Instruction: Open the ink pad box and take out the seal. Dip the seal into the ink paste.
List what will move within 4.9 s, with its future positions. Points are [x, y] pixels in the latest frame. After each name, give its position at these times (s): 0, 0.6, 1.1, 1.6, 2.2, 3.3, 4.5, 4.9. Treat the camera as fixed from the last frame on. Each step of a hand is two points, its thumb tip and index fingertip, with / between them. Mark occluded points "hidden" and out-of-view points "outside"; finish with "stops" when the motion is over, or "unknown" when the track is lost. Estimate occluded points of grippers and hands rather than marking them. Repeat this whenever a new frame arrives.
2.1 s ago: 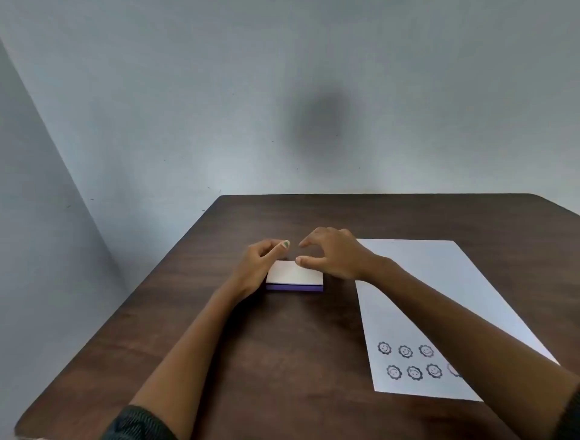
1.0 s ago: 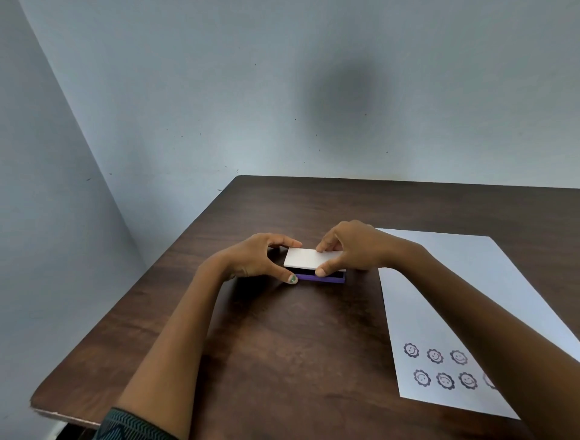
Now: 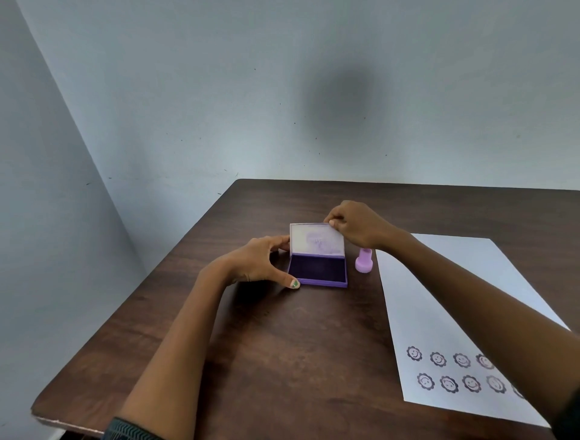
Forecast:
small pink stamp: [364, 259] [364, 259] [364, 259] [369, 258] [375, 241] [377, 223] [389, 223] [383, 231]
pink stamp cap with yellow smiley: [363, 269] [363, 269] [363, 269] [364, 268] [361, 240] [349, 221] [364, 270] [364, 270]
left hand: [299, 282]/[299, 238] [300, 282]/[304, 250] [304, 286]/[301, 241] [333, 258]/[319, 221] [368, 246]/[359, 224] [349, 225]/[344, 208] [326, 236]/[327, 227] [304, 265]/[296, 240]
right hand: [331, 219]/[325, 223] [335, 230]/[345, 239] [344, 225]/[350, 235] [360, 256]/[357, 248] [375, 241]/[365, 227] [380, 228]/[375, 212] [392, 228]/[384, 211] [388, 237]/[380, 221]

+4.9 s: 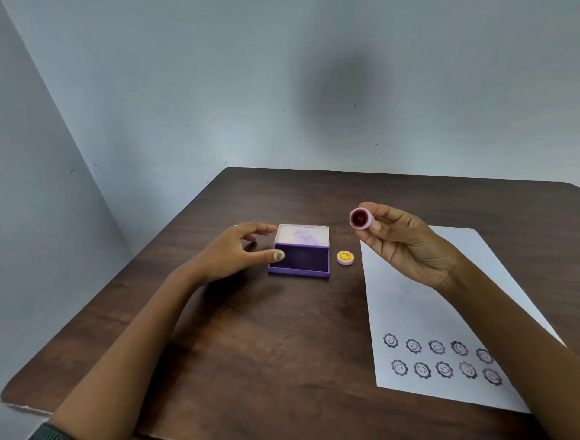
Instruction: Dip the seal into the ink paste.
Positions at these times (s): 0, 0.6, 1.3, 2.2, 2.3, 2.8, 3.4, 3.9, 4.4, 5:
small pink stamp: [362, 219] [343, 229] [284, 242] [281, 244] [280, 244] [282, 246] stops
left hand: [284, 253]/[279, 228] [284, 271]/[280, 233] stops
right hand: [369, 226]/[360, 208] [350, 228]/[340, 218] [273, 236]/[278, 235] [269, 242]/[278, 234] [268, 240]/[277, 236] [283, 233]/[277, 229] [286, 234]/[279, 226] [283, 240]/[276, 236] [283, 239]/[278, 238] [282, 247]/[280, 245]

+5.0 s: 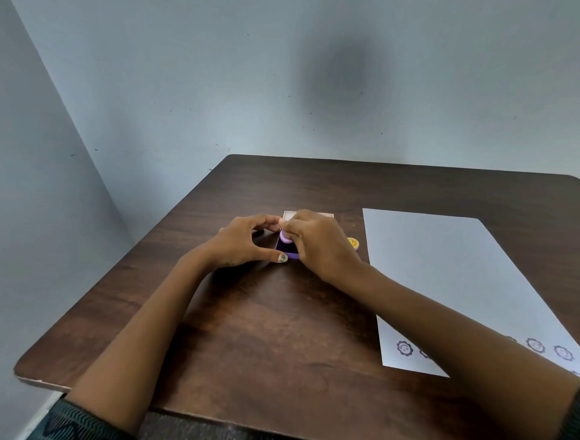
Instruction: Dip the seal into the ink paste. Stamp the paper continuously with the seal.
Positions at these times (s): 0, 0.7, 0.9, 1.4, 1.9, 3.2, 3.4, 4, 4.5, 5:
small pink stamp: [286, 234] [301, 214] [310, 202] [343, 194] [477, 202] [551, 315] [550, 318] [545, 321] stops
left hand: [287, 255]/[285, 221] [288, 254]/[283, 218] [288, 254]/[284, 219] [290, 232]/[275, 198] [425, 260]/[413, 224] [436, 282]/[426, 241] stops
right hand: [289, 232]/[286, 230] [307, 212]/[306, 203] [317, 206]/[309, 198] [354, 199]/[342, 188] [493, 208]/[481, 194] [554, 308]/[538, 291] [554, 312]/[535, 294] [548, 316]/[534, 299] [552, 314]/[536, 297] [554, 313]/[534, 296]

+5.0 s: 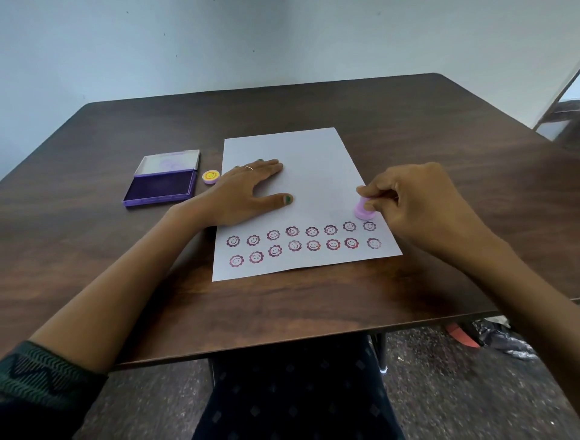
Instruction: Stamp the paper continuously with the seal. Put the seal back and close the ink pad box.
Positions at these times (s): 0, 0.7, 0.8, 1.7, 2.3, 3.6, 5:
small pink stamp: [365, 208] [364, 208] [365, 208] [400, 171] [311, 115] [260, 136] [247, 132]
pink stamp cap with yellow smiley: [211, 177] [211, 177] [211, 177] [211, 177] hidden [216, 139] [234, 130]
left hand: [288, 195]/[283, 159] [287, 196]/[282, 159] [287, 195]/[282, 159] [287, 194]/[282, 159] [246, 159]/[243, 142] [215, 130]/[217, 130] [226, 125]/[227, 117]
right hand: [371, 197]/[359, 186] [372, 194]/[358, 185] [373, 194]/[359, 183] [412, 170]/[403, 164] [318, 111]/[309, 105] [265, 131]/[262, 123] [252, 126]/[249, 117]

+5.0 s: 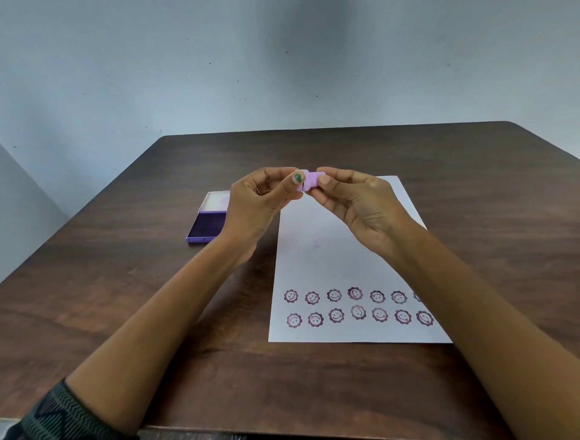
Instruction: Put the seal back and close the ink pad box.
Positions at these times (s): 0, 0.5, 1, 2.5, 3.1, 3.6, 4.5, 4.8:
purple ink pad box with white lid: [210, 217] [210, 217] [210, 217] [210, 217] [210, 217] [212, 216] [202, 221] [196, 224]
small pink stamp: [313, 181] [312, 182] [313, 185] [262, 196] [256, 198] stops
pink stamp cap with yellow smiley: [301, 180] [302, 183] [303, 187] [270, 207] stops
left hand: [296, 176]/[296, 167] [298, 177]/[297, 169] [300, 184]/[297, 171] [219, 227]/[205, 183] [217, 245]/[208, 183] [219, 243]/[204, 186] [214, 245]/[208, 195] [206, 249]/[211, 200]
right hand: [321, 179]/[319, 168] [320, 182]/[316, 171] [318, 185]/[318, 174] [264, 191]/[270, 183] [240, 185]/[244, 186] [240, 182]/[242, 183] [222, 196]/[215, 193] [225, 233]/[215, 228]

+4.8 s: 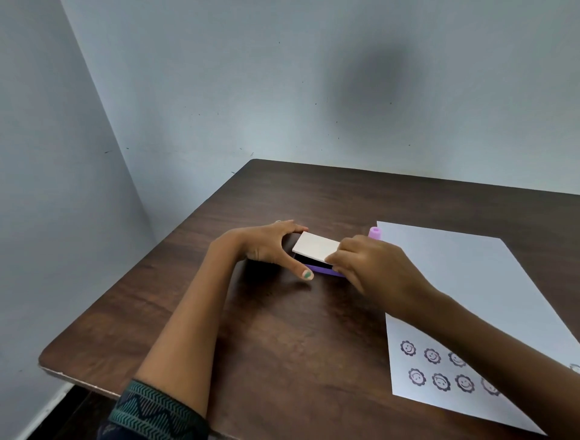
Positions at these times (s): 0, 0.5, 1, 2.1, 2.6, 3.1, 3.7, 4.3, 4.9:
purple ink pad box with white lid: [318, 253] [324, 254] [322, 257] [321, 255] [333, 253] stops
small pink stamp: [374, 234] [374, 234] [374, 234] [374, 234] [374, 234] [374, 234] [374, 234] [369, 233] [381, 247]
left hand: [311, 276]/[310, 228] [306, 271]/[310, 233] [303, 270]/[309, 234] [316, 271]/[320, 236] [345, 277]/[344, 235] [348, 267]/[345, 233] [348, 266]/[346, 232] [341, 263]/[338, 228] [342, 262]/[340, 232]
right hand: [336, 266]/[324, 258] [320, 266]/[318, 232] [318, 270]/[316, 234] [322, 266]/[323, 247] [364, 231]/[363, 213] [382, 256]/[390, 234] [404, 262]/[417, 240] [362, 240]/[363, 222] [374, 248]/[375, 236]

